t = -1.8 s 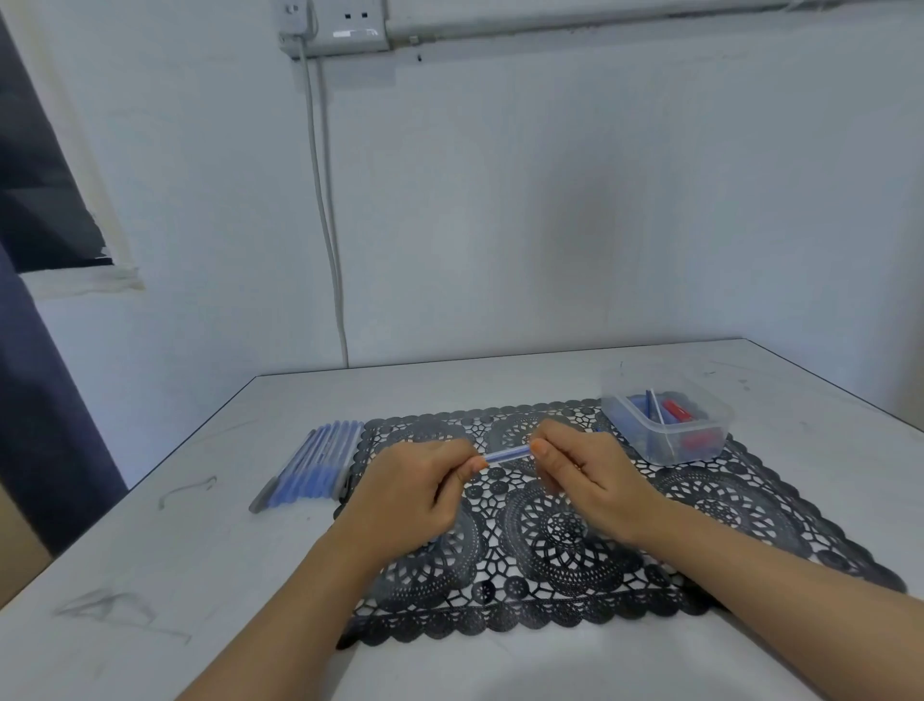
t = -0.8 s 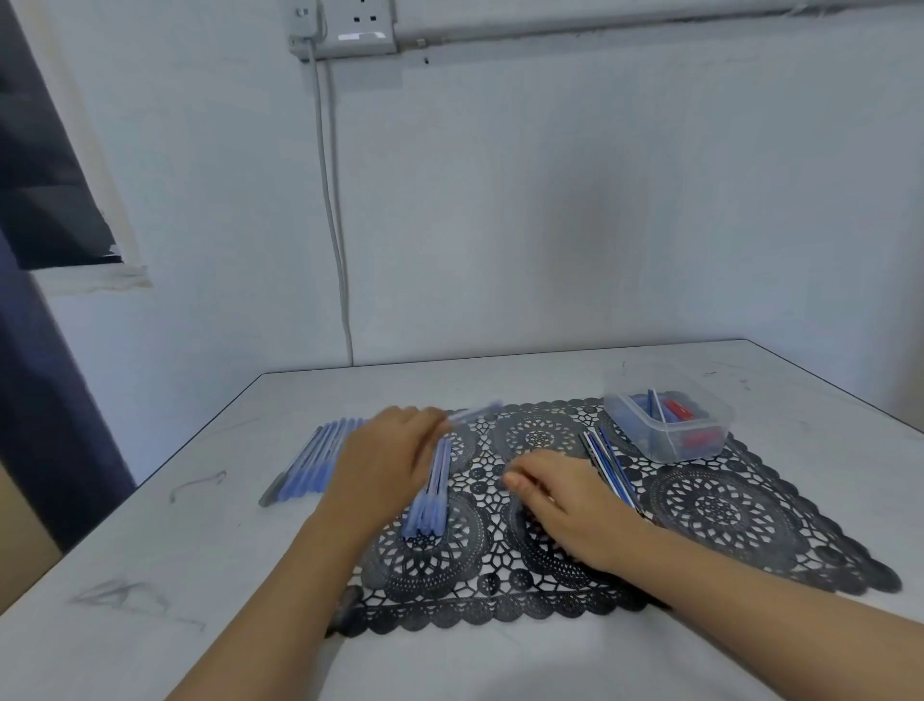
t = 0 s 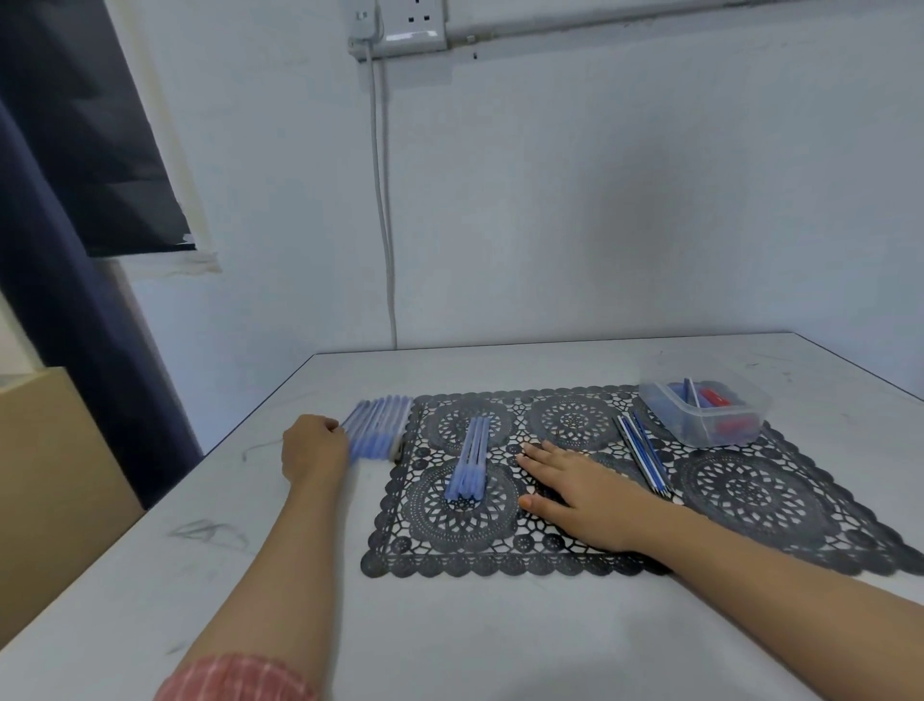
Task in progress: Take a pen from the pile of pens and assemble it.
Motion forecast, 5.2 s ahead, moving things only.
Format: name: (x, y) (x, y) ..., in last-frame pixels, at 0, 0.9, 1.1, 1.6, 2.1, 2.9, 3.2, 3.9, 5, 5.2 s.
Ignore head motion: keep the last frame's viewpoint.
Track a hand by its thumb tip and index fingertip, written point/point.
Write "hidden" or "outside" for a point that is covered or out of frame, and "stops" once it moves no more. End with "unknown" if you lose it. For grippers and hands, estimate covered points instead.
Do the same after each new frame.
translucent blue pen: (482, 460) (482, 460) (482, 460) (493, 458) (500, 423) (528, 420) (527, 422) (540, 432) stops
left hand: (332, 434)/(338, 430) (332, 435)/(329, 419) (330, 434)/(324, 419) (330, 434)/(323, 420) (375, 391)/(373, 375) (525, 427)/(524, 418) (534, 427)/(531, 417) (545, 428)/(542, 428) (535, 429)/(532, 425) (535, 428)/(532, 425)
right hand: (527, 500)/(514, 447) (498, 448)/(510, 442) (486, 429)/(499, 430) (484, 428)/(489, 428) (498, 397)/(495, 364) (574, 417)/(569, 409) (573, 419)/(562, 402) (592, 445)/(567, 421) (573, 437)/(564, 416) (574, 421)/(560, 419)

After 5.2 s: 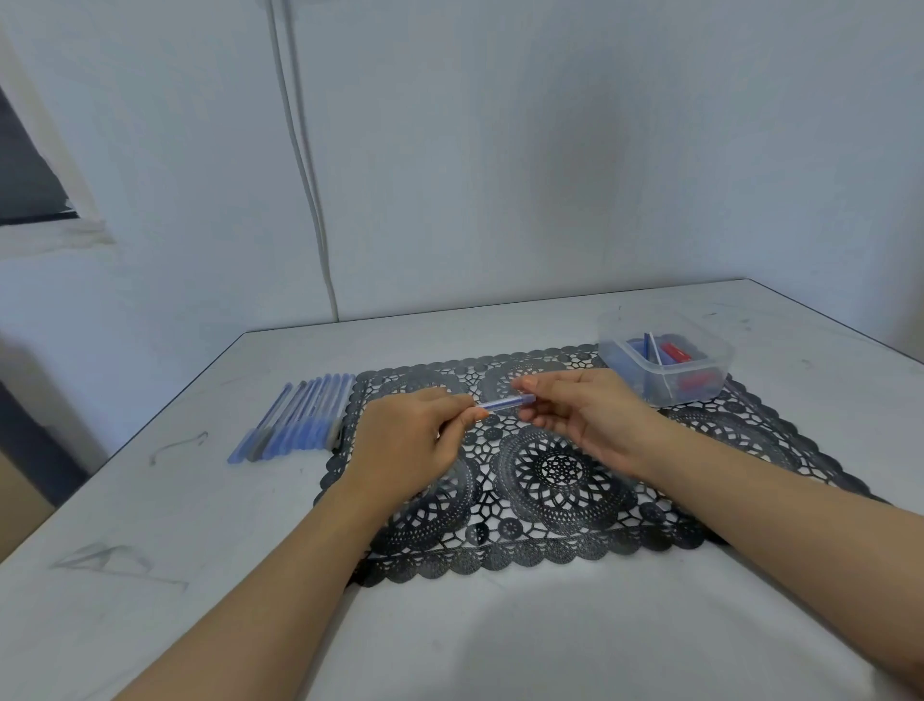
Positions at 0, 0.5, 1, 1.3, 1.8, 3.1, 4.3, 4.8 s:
translucent blue pen: (482, 406) (479, 409) (477, 412) (482, 414) (474, 411) (471, 412) (466, 402) (464, 396)
left hand: (484, 403)/(482, 398) (481, 407)/(478, 401) (480, 408)/(477, 402) (489, 412)/(485, 407) (479, 409)/(476, 402) (471, 409)/(473, 406) (462, 400)/(464, 398) (457, 395)/(458, 394)
right hand: (527, 391)/(513, 390) (516, 400)/(508, 392) (517, 416)/(515, 405) (527, 414)/(504, 383) (511, 409)/(505, 386) (522, 409)/(507, 407) (557, 379)/(522, 335) (526, 401)/(536, 413)

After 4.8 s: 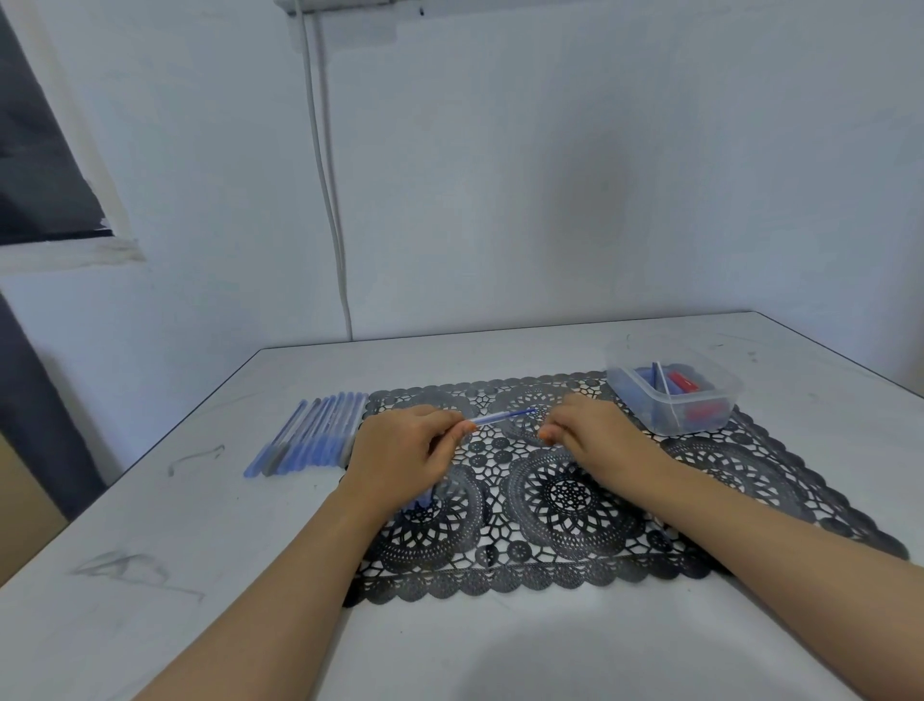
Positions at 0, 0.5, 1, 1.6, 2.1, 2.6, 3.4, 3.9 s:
thin blue ink refill: hidden hidden hidden hidden (515, 423) (520, 423) (609, 456) (607, 461)
right hand: (536, 425)/(545, 438) (537, 446)/(527, 446) (543, 448)/(517, 436) (539, 444)/(497, 404) (537, 425)/(518, 409) (562, 434)/(529, 425) (593, 424)/(579, 439) (610, 433)/(595, 451)

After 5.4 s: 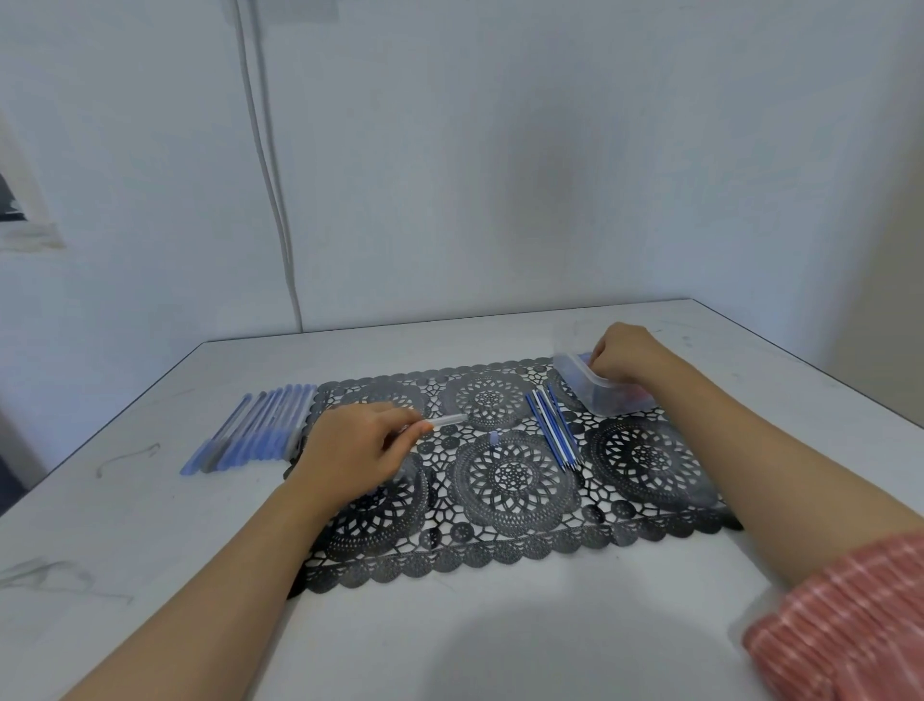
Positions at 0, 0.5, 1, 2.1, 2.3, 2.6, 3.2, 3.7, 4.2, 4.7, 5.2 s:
translucent blue pen: (432, 422) (432, 421) (429, 416) (418, 405) (418, 406) (420, 408) (423, 408) (420, 408) (421, 408) (426, 412) (429, 413)
thin blue ink refill: hidden (596, 348) (578, 299) (461, 394) (460, 394) (461, 396) (464, 396) (486, 393) (466, 396) (454, 407) hidden
left hand: (430, 419)/(431, 417) (431, 419)/(430, 418) (425, 414)/(426, 413) (417, 402)/(415, 405) (416, 403)/(416, 405) (420, 405)/(420, 404) (420, 405)/(422, 406) (420, 404)/(420, 405) (418, 406)/(419, 407) (424, 410)/(424, 411) (428, 413)/(429, 410)
right hand: (588, 361)/(601, 367) (591, 357)/(605, 366) (583, 321)/(562, 315) (532, 405)/(461, 382) (525, 404)/(456, 380) (525, 403)/(460, 386) (517, 406)/(462, 390) (474, 387)/(493, 379) (481, 390)/(498, 382) (472, 399)/(461, 388) (477, 410)/(461, 397)

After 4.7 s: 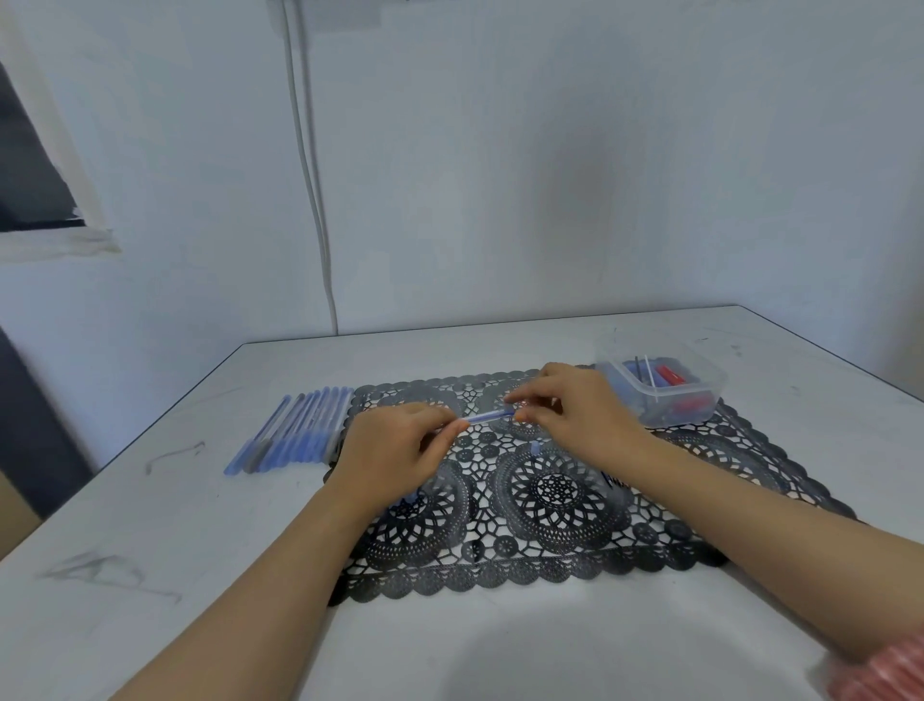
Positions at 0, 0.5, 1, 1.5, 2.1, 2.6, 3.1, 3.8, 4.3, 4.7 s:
small blue pen cap: (536, 448) (536, 448) (536, 448) (531, 447) (518, 413) (513, 416) (518, 419) (518, 418) (519, 421) hidden
right hand: (513, 407)/(502, 395) (520, 419)/(503, 405) (514, 423)/(503, 410) (520, 447)/(509, 437) (522, 418)/(512, 413) (515, 419)/(508, 410) (510, 431)/(492, 409) (503, 425)/(508, 410) (497, 430)/(502, 399) (499, 419)/(506, 413)

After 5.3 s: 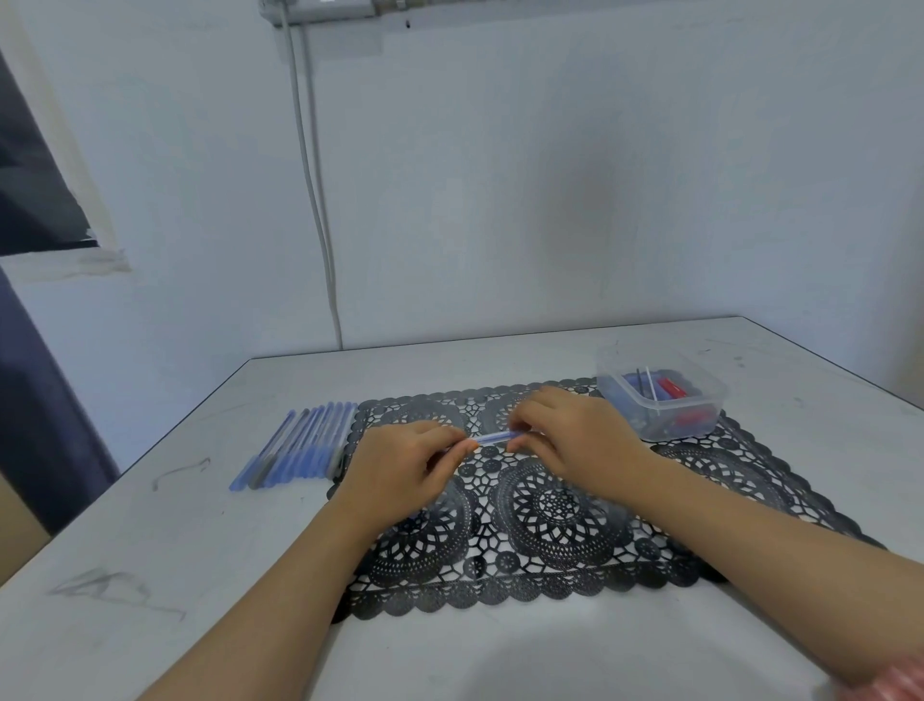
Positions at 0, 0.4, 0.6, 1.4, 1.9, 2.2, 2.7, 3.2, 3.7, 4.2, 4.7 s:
translucent blue pen: (475, 439) (475, 435) (466, 429) (222, 437) (221, 462) (216, 467) (218, 454) (202, 467) stops
translucent blue pen: hidden hidden hidden (418, 471) (418, 471) (418, 471) (418, 471) (422, 468) (429, 471) (474, 466) (472, 446)
left hand: (476, 438)/(476, 437) (480, 440)/(477, 430) (470, 435)/(462, 431) (244, 461)/(263, 456) (239, 464)/(247, 444) (250, 476)/(251, 463) (249, 460)/(247, 428) (248, 459)/(246, 435) (249, 458)/(246, 436) (290, 416)/(292, 394) (494, 437)/(481, 416)
right hand: (503, 437)/(515, 435) (520, 434)/(522, 436) (497, 421)/(496, 415) (452, 530)/(461, 447) (453, 529)/(457, 448) (454, 530)/(457, 450) (449, 497)/(460, 456) (425, 429)/(441, 426) (420, 445)/(432, 433) (447, 423)/(446, 390) (509, 414)/(516, 396)

